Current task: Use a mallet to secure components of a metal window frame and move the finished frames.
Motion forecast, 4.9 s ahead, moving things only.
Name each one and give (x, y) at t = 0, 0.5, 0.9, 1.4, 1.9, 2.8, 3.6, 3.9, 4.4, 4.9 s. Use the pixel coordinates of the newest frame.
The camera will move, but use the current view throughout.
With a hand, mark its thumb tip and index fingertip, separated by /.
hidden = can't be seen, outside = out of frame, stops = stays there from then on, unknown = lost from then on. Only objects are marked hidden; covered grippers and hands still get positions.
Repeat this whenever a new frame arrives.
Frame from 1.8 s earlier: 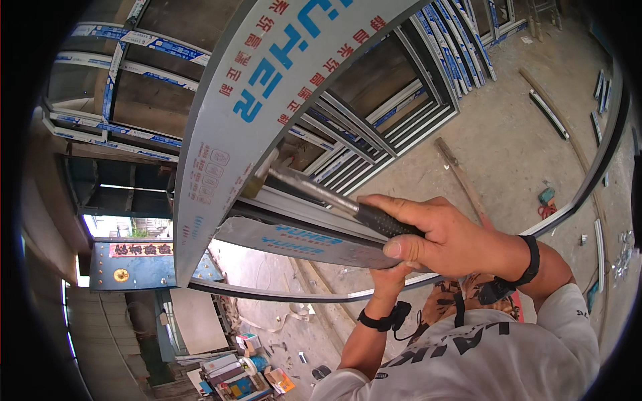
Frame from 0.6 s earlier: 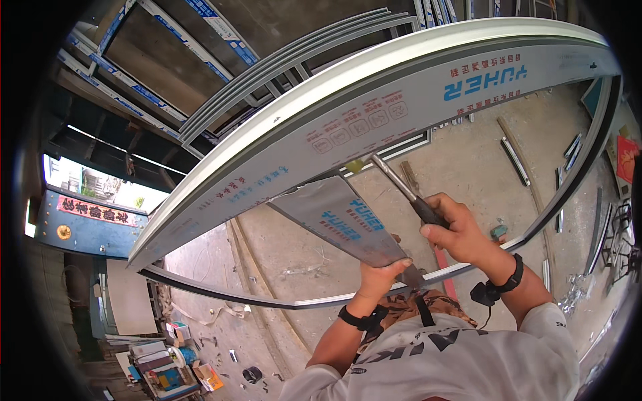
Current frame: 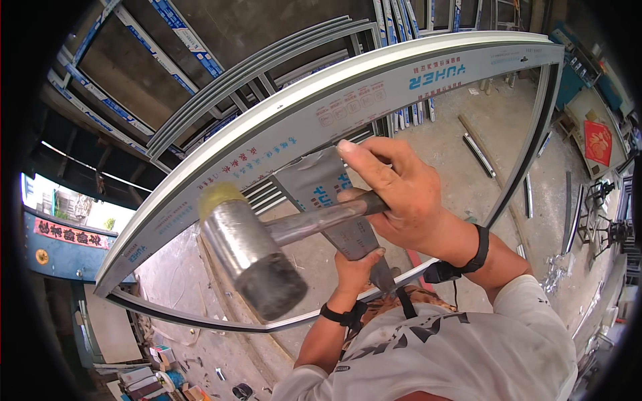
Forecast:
mallet with yellow face and black grip: (306, 224) (274, 259) (284, 298) (322, 299) (325, 170) (382, 134) (224, 184) (353, 87) (252, 185) (276, 157)
gray metal window frame with center bar: (353, 239) (347, 243) (374, 270) (344, 234) (351, 227) (324, 243) (307, 269) (314, 263) (317, 262) (323, 251)
left hand: (381, 250)/(369, 239) (383, 250)/(369, 239) (375, 252)/(359, 233) (371, 241)/(357, 226) (379, 238)/(363, 225) (359, 250)/(343, 237) (344, 283)/(318, 251) (360, 282)/(337, 250) (365, 282)/(341, 254) (368, 283)/(343, 247)
right hand: (352, 193)/(344, 146) (336, 175)/(322, 146) (318, 225)/(295, 204) (353, 226)/(347, 201) (362, 216)/(373, 182) (398, 163)/(382, 164) (287, 214)/(260, 193) (349, 130)/(320, 120) (321, 234)/(288, 190) (344, 204)/(320, 156)

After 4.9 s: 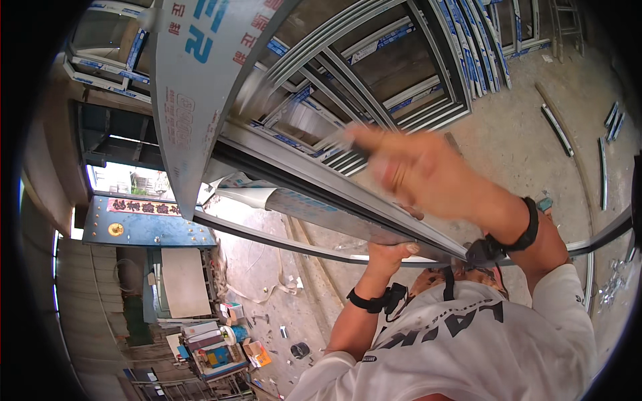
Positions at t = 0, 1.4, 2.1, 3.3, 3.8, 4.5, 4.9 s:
mallet with yellow face and black grip: (306, 128) (333, 156) (451, 177) (443, 193) (448, 217) (453, 223) (453, 216)
gray metal window frame with center bar: (379, 217) (388, 222) (387, 181) (414, 178) (424, 200) (442, 219) (445, 224)
left hand: (417, 253)/(401, 214) (426, 242)/(414, 213) (419, 193)/(408, 175) (393, 107)/(393, 105) (412, 147)/(413, 149) (442, 212)/(441, 212) (430, 286)/(429, 275)
right hand: (368, 167)/(351, 125) (375, 181)/(356, 148) (450, 208)/(454, 194) (433, 219)/(440, 210) (439, 237)/(446, 231) (446, 240)/(451, 236) (443, 229)/(448, 228)

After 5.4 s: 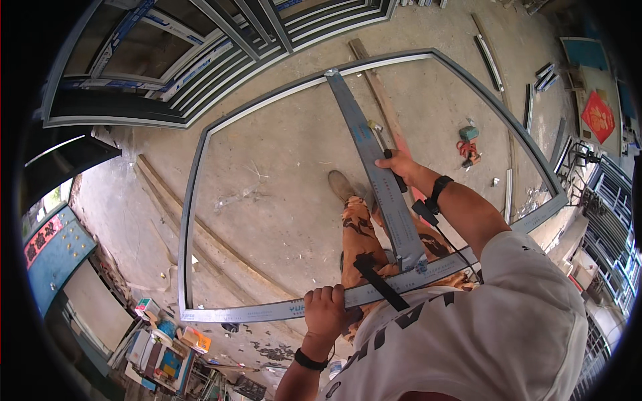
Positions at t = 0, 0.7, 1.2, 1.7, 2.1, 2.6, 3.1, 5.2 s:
mallet with yellow face and black grip: (384, 148) (481, 66) outside outside hidden hidden hidden outside
gray metal window frame with center bar: (373, 160) (368, 64) outside outside outside hidden outside outside
gray metal window frame with center bar: (275, 22) (275, 22) (275, 22) (275, 22) (275, 22) (275, 22) (275, 22) (284, 95)
left hand: (354, 307)/(340, 288) (257, 225)/(242, 168) (157, 139)/(162, 78) (128, 85)/(139, 35) (123, 39)/(139, 3) (136, 15)/outside unknown
right hand: (374, 160)/(376, 160) (506, 112)/(500, 96) outside outside outside unknown

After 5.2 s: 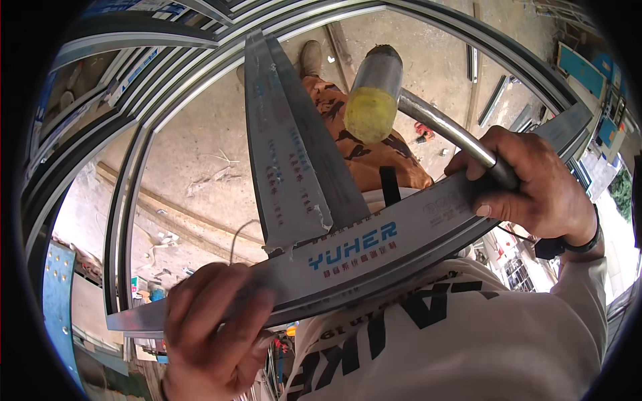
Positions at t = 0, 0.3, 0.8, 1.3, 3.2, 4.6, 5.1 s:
mallet with yellow face and black grip: (441, 125) (441, 131) (454, 117) (476, 104) (600, 120) (517, 182) (503, 165)
gray metal window frame with center bar: (319, 145) (319, 156) (328, 166) (316, 154) (245, 25) (235, 3) (400, 35)
gray metal window frame with center bar: (279, 145) (279, 139) (275, 130) (274, 126) outside (223, 8) (395, 23)
left hand: (267, 330)/(254, 283) (287, 295)/(284, 230) (302, 271)/(338, 220) (314, 274)/(324, 240) unknown
right hand: (480, 217)/(489, 171) (482, 225)/(488, 175) (487, 225)/(489, 172) (499, 217)/(501, 163) (565, 153)/(572, 130) (477, 220)/(488, 202) (480, 192)/(483, 183)

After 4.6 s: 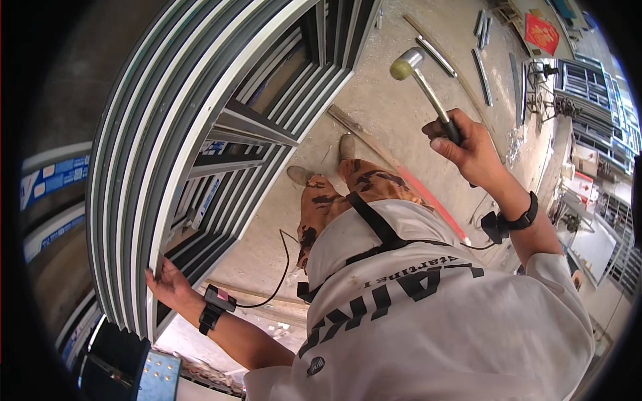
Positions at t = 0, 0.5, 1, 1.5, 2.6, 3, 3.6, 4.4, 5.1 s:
mallet with yellow face and black grip: (433, 100) (457, 104) (477, 126) (461, 180) (466, 214) (467, 213) (457, 223) (463, 214) (457, 222)
gray metal window frame with center bar: (251, 132) (370, 88) stops
gray metal window frame with center bar: (246, 138) (345, 80) stops
left hand: (145, 270)/(143, 257) (181, 224)/(189, 219) (267, 140)/(262, 135) (333, 38)/(328, 35) (389, 74)/(383, 66) (374, 64)/(364, 56) (412, 79)/(410, 76) (408, 74)/(404, 73) (455, 90)/(449, 85)
right hand: (432, 144)/(437, 130) (456, 135)/(459, 129) (473, 153)/(478, 151) (450, 202)/(454, 203) (458, 228)/(460, 231) (458, 226)/(459, 230) (447, 233)/(445, 237) (455, 225)/(455, 231) (453, 231)/(451, 237)

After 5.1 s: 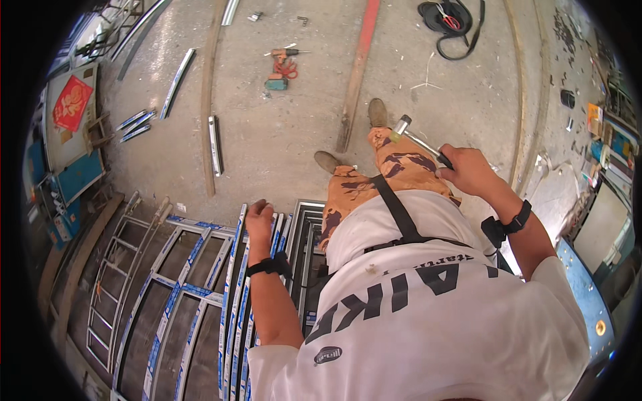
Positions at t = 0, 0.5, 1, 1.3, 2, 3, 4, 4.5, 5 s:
mallet with yellow face and black grip: (423, 145) (403, 67) (338, 25) (338, 2) outside outside outside hidden hidden
left hand: (270, 205)/(265, 200) (289, 217)/(285, 214) (234, 181)/(236, 177) (182, 118)/(185, 117) outside outside outside outside outside
right hand: (439, 173)/(446, 158) (425, 93)/(433, 79) (353, 57)/(367, 41) (343, 30)/(358, 18) outside outside outside outside unknown

